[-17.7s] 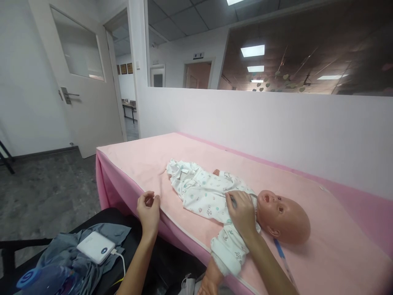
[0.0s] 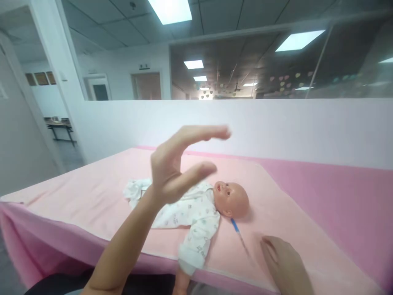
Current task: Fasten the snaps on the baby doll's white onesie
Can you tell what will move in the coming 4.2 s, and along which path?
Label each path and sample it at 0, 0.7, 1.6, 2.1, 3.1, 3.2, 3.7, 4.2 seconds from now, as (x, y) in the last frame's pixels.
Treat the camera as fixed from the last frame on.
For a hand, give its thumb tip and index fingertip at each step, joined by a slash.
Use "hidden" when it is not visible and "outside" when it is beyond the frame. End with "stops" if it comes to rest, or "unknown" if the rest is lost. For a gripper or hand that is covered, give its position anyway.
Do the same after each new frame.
thermometer with blue cap: (241, 238) (252, 225) (230, 165) (224, 166) (239, 241) (234, 240) (215, 192) hidden
left hand: (201, 158)/(214, 133) (200, 198)/(205, 192) (201, 193)/(202, 192) (201, 193)/(203, 191) (199, 185)/(202, 189) (200, 191)/(202, 189) (191, 175)/(194, 177) (192, 174)/(195, 177)
right hand: (265, 240)/(263, 239) (269, 211)/(278, 228) (242, 155)/(255, 160) (241, 156)/(255, 164) (243, 230)/(255, 248) (238, 241)/(248, 256) (226, 189)/(231, 204) (199, 186)/(198, 185)

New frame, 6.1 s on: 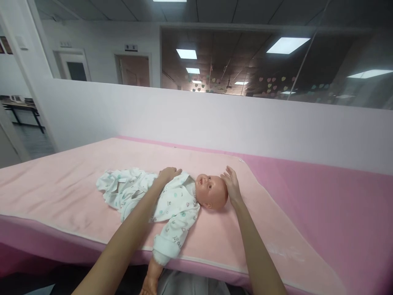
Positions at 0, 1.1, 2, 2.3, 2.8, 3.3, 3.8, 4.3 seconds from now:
left hand: (182, 169)/(177, 175) (182, 169)/(176, 178) (182, 169)/(176, 177) (182, 169)/(176, 177) (182, 169)/(176, 178) (182, 169)/(176, 177) (183, 169)/(179, 174) (185, 183)/(189, 176)
right hand: (223, 173)/(228, 164) (220, 174)/(216, 175) (220, 173)/(215, 175) (224, 172)/(220, 170) (220, 174)/(215, 173) (219, 174)/(215, 173) (220, 174)/(215, 174) (220, 174)/(216, 177)

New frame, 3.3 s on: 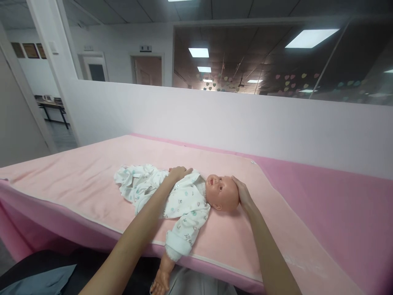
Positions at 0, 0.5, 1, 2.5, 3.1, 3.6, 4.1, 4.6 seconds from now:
thermometer with blue cap: hidden hidden hidden (202, 167) (204, 169) (215, 201) (220, 229) (218, 220)
left hand: (193, 169)/(186, 177) (193, 168)/(189, 173) (196, 183)/(199, 176) (188, 164)/(191, 165) (190, 168)/(193, 165) (193, 169)/(197, 171) (195, 184)/(196, 185) (196, 181)/(196, 184)
right hand: (232, 176)/(226, 175) (232, 176)/(227, 175) (232, 176)/(228, 179) (218, 167)/(217, 167) (219, 172)/(216, 174) (232, 214)/(235, 215) (221, 248)/(220, 251) (216, 227)/(214, 227)

